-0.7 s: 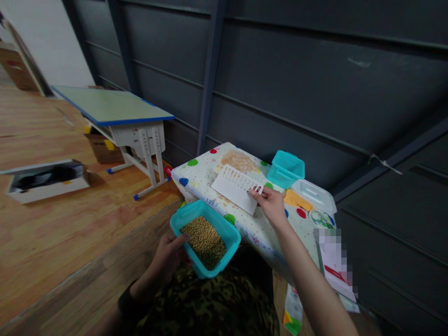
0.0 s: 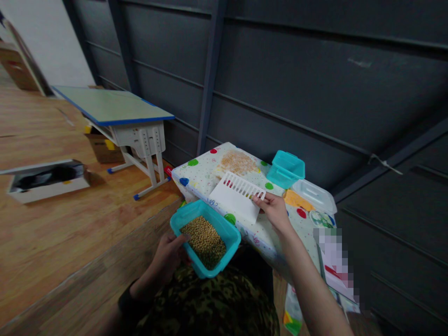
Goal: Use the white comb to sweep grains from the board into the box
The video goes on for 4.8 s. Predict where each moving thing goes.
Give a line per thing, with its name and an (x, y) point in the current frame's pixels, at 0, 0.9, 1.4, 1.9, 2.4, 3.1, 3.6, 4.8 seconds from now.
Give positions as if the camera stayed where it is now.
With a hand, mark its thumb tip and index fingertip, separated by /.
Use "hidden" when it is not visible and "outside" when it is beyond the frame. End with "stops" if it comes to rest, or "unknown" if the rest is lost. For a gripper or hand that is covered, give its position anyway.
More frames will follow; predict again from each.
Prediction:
white plastic comb: (237, 197) (259, 173) (251, 176) (249, 177) (245, 178) stops
right hand: (248, 198)/(250, 200) (268, 176)/(270, 178) (258, 178)/(261, 183) (256, 177)/(259, 183) (256, 180)/(260, 188) (259, 180)/(261, 186) (258, 181)/(261, 188) (255, 181)/(263, 191)

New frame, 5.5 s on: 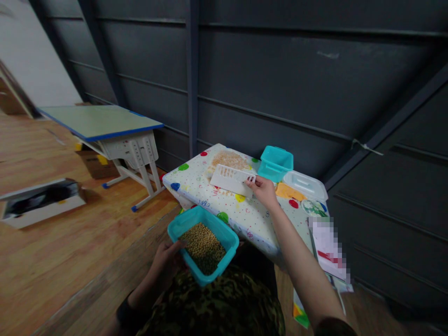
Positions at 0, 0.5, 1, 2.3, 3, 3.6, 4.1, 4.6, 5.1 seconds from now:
white plastic comb: (233, 179) (233, 180) (232, 181) (231, 175) (230, 183) (230, 185) (229, 186) (229, 187) (229, 189)

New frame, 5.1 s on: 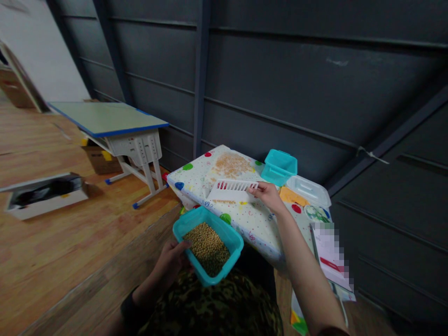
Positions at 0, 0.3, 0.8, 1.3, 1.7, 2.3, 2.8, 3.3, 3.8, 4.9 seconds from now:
white plastic comb: (232, 191) (232, 193) (232, 195) (230, 200) (227, 203) (229, 211) (239, 205) (227, 173) (224, 176) (222, 177)
teal box containing grains: (208, 245) (209, 244) (213, 243) (211, 242) (209, 240) (208, 241) (206, 239) (197, 233) stops
left hand: (195, 240)/(186, 259) (197, 241)/(191, 257) (206, 242)/(198, 254) (201, 241)/(194, 252) (197, 239)/(191, 251) (198, 239)/(192, 250) (198, 238)/(191, 250) (187, 233)/(179, 247) stops
right hand: (245, 188)/(252, 194) (245, 192)/(251, 198) (245, 198)/(251, 211) (243, 205)/(247, 217) (237, 206)/(239, 218) (237, 218)/(232, 225) (249, 214)/(248, 229) (235, 175)/(242, 184) (233, 177)/(240, 186) (230, 177)/(236, 187)

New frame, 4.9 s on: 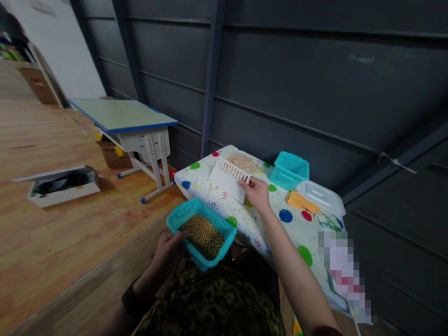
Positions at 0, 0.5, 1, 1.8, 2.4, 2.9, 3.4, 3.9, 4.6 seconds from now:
white plastic comb: (230, 178) (227, 180) (228, 181) (235, 187) (238, 190) stops
right hand: (238, 179)/(244, 189) (236, 180)/(240, 187) (238, 181)/(241, 185) (245, 185)/(252, 190) stops

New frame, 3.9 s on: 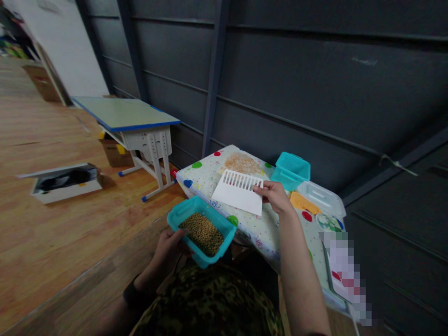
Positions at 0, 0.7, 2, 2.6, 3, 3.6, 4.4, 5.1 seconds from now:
white plastic comb: (239, 191) (239, 191) (245, 185) (247, 163) (237, 166) (235, 165) (243, 165) (240, 161)
left hand: (193, 229)/(186, 244) (193, 229)/(186, 246) (190, 232)/(184, 244) (191, 232)/(185, 245) (188, 233)/(180, 247) (183, 235)/(175, 254) (187, 233)/(178, 253) (188, 233)/(180, 251)
right hand: (249, 188)/(254, 191) (249, 187)/(255, 190) (253, 185)/(256, 188) (251, 165)/(255, 164) (244, 167)/(247, 166) (244, 166)/(247, 166) (253, 166)/(254, 166) (249, 161)/(251, 161)

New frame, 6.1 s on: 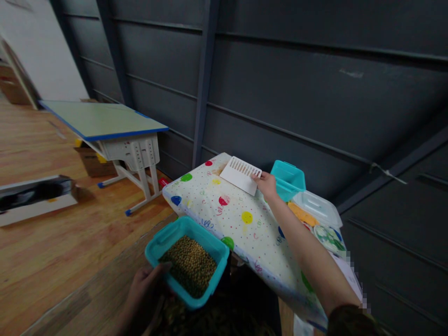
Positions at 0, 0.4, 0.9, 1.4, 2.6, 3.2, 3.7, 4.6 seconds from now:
white plastic comb: (241, 175) (247, 175) (241, 174) (245, 175) (247, 177) (242, 178) (240, 180) (232, 183)
right hand: (247, 174)/(250, 173) (255, 176)/(256, 176) (249, 175)/(251, 176) (255, 177)/(255, 177) (257, 180)/(263, 189) (251, 181)/(259, 189) (250, 183)/(257, 193) (243, 184)/(249, 193)

